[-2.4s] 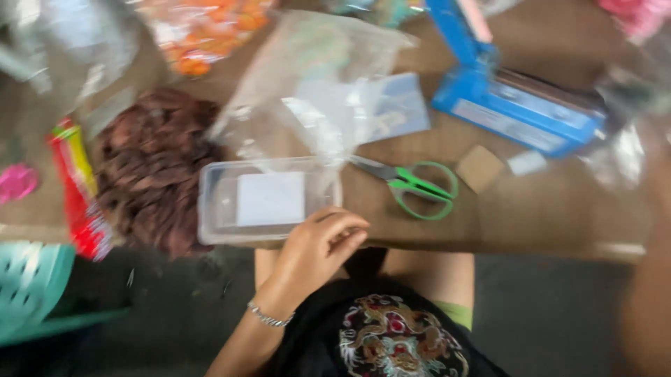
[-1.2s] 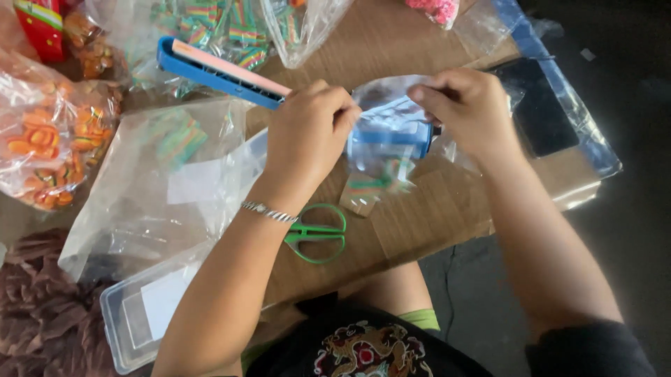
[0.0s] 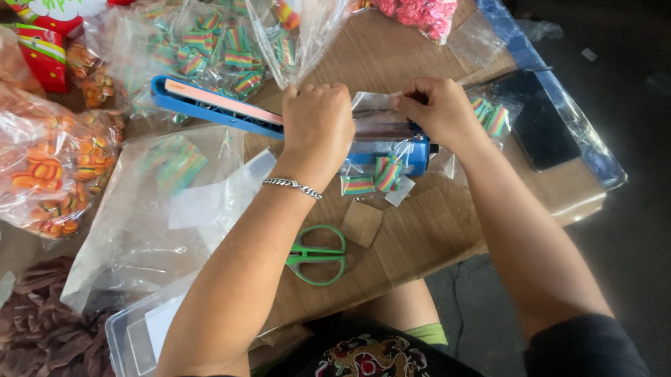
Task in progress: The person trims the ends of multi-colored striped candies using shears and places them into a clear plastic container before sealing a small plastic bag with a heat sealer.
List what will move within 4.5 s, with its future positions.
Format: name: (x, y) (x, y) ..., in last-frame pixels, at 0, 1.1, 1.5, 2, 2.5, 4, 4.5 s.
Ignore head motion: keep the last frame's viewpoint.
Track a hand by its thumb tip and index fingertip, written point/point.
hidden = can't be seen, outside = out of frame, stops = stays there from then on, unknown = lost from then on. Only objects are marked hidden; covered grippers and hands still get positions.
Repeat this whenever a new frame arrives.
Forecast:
blue heat sealer: (359, 145) (359, 145) (359, 145) (336, 147) (346, 145) (333, 141) (333, 139)
small clear bag of striped candies: (374, 155) (370, 158) (369, 164) (370, 162) (372, 163) (385, 185) (385, 184)
left hand: (343, 112)/(337, 111) (347, 117)/(355, 131) (316, 105)/(330, 104) (181, 68)/(175, 45) (310, 90)/(320, 45) (402, 116)/(413, 120) (400, 115)/(414, 119)
right hand: (402, 100)/(402, 106) (398, 106)/(390, 102) (414, 123)/(381, 122) (416, 124)/(382, 120) (418, 113)/(381, 124) (416, 113)/(408, 114) (415, 112)/(407, 112)

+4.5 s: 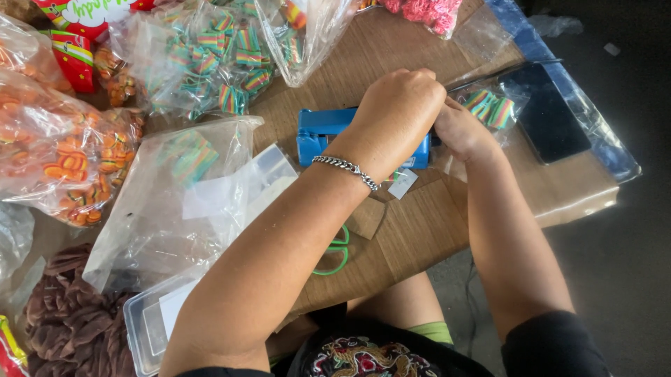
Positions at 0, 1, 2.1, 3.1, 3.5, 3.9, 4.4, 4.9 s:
small clear bag of striped candies: (390, 177) (373, 154) (370, 139) (214, 284) hidden hidden hidden hidden
small clear bag of striped candies: (485, 113) (485, 113) (485, 113) (485, 113) (485, 113) (485, 113) (497, 118) (425, 257)
left hand: (404, 108)/(418, 111) (221, 57)/(231, 34) (153, 273)/(159, 264) (194, 283)/(201, 259) unknown
right hand: (419, 104)/(411, 106) (411, 101)/(382, 115) (392, 98)/(389, 89) (462, 249)/(430, 198) (554, 201)/(538, 177) (503, 192)/(519, 150) (531, 144)/(526, 143) (466, 253)/(451, 249)

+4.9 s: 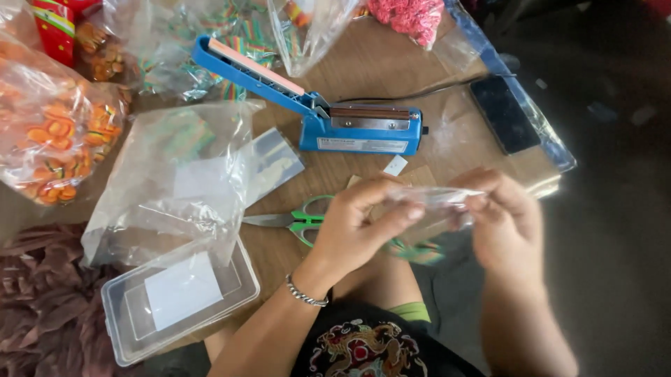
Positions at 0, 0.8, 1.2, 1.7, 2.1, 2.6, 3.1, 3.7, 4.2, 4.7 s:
small clear bag of striped candies: (425, 223) (409, 214) (404, 217) (377, 127) (371, 131) (371, 134) (372, 138) (369, 139) (369, 139) (382, 154)
left hand: (423, 214)/(420, 202) (381, 215)/(370, 206) (377, 207)/(378, 199) (354, 95)/(349, 99) (341, 84)/(343, 93) (333, 94)/(348, 97) (338, 97)/(352, 101) (278, 32)/(278, 10) (247, 34)/(244, 2) (413, 108)/(408, 100)
right hand: (474, 198)/(458, 201) (449, 195)/(431, 209) (430, 199)/(429, 200) (405, 88)/(412, 103) (390, 78)/(395, 91) (389, 88)/(403, 101) (394, 82)/(385, 73) (388, 90)/(367, 104) (391, 85)/(369, 104) (396, 91)/(381, 98)

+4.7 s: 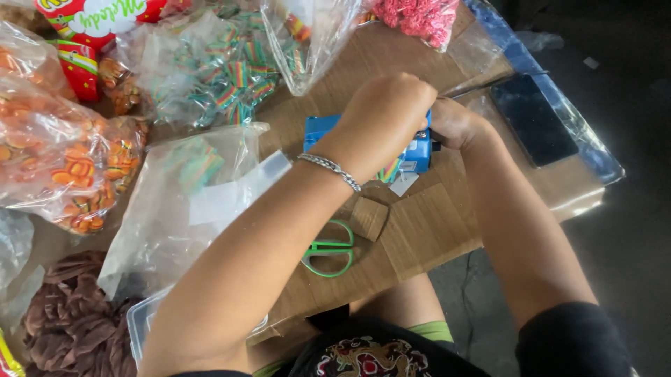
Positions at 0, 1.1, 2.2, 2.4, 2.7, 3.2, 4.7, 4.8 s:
small clear bag of striped candies: (390, 168) (394, 173) (377, 155) (375, 152) (377, 148) (379, 136) (83, 178) hidden
left hand: (418, 120)/(413, 111) (402, 116)/(412, 120) (392, 81)/(398, 69) (273, 59)/(282, 35) (179, 119)/(177, 105) (182, 281)/(186, 261) (118, 221)/(144, 218) (108, 220)/(116, 223)
right hand: (397, 105)/(384, 111) (397, 101)/(384, 110) (396, 98)/(377, 116) (393, 98)/(371, 109) (378, 93)/(378, 85) (377, 97)/(369, 89) (557, 226)/(537, 215) (569, 202)/(555, 205)

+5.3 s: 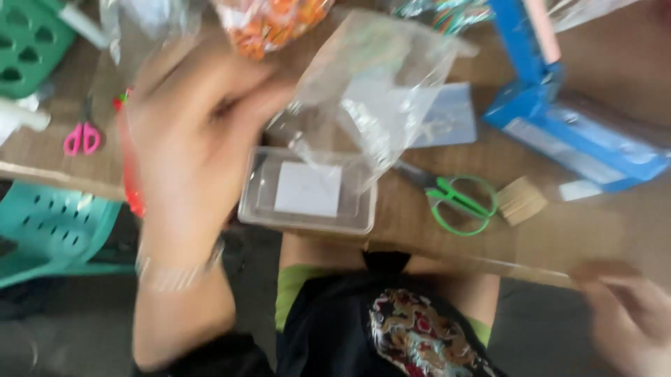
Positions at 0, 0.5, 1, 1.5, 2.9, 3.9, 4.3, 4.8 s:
large clear plastic bag: (369, 89) (369, 89) (369, 89) (353, 87) (351, 86) (362, 83) (364, 84) (342, 89)
bunch of rainbow candy strips: (377, 50) (377, 50) (377, 50) (368, 53) (343, 114) (355, 114) (360, 114) (322, 158)
left hand: (284, 82)/(249, 97) (149, 214)/(150, 207) (286, 218)/(285, 201) (364, 93)/(369, 84) (335, 130)/(334, 125) (348, 135)/(334, 111) (352, 133)/(341, 117) (311, 178)/(305, 164)
right hand: (583, 276)/(580, 283) (479, 165)/(478, 159) (450, 130)/(450, 124) (455, 209)/(451, 191) (391, 140)/(389, 112) (408, 124)/(411, 94) (407, 121)/(410, 92) (399, 139)/(402, 120)

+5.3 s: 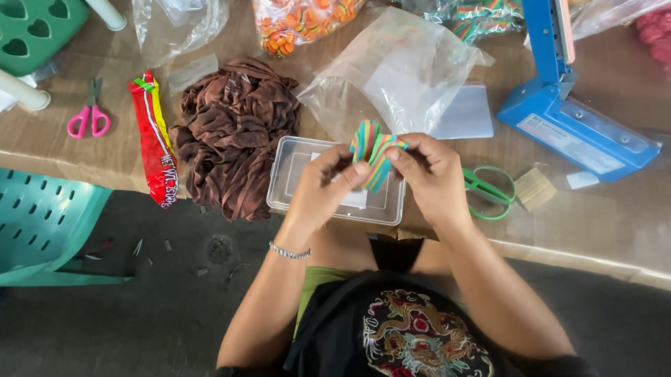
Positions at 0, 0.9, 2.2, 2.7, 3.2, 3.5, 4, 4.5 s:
bunch of rainbow candy strips: (366, 145) (358, 105) (352, 111) stops
rainbow candy strip: hidden hidden (352, 150) (380, 193) (384, 188) stops
rainbow candy strip: hidden hidden hidden hidden (393, 191) (376, 198) (380, 205) (376, 197)
rainbow candy strip: (382, 162) (400, 158) (394, 172) (432, 175) (416, 184) (464, 165) (491, 174) (497, 177)
left hand: (372, 163)/(371, 152) (362, 104)/(352, 98) (350, 147)/(355, 159) (382, 189)/(376, 181) (414, 181)/(411, 174) (385, 185)/(379, 188) (387, 188)/(381, 194) (380, 179)/(382, 181)
right hand: (391, 150)/(391, 144) (419, 142)/(419, 138) (424, 160)/(423, 172) (460, 162)/(461, 170) (430, 173)/(427, 182) (493, 155)/(492, 162) (525, 158)/(515, 173) (533, 161)/(520, 172)

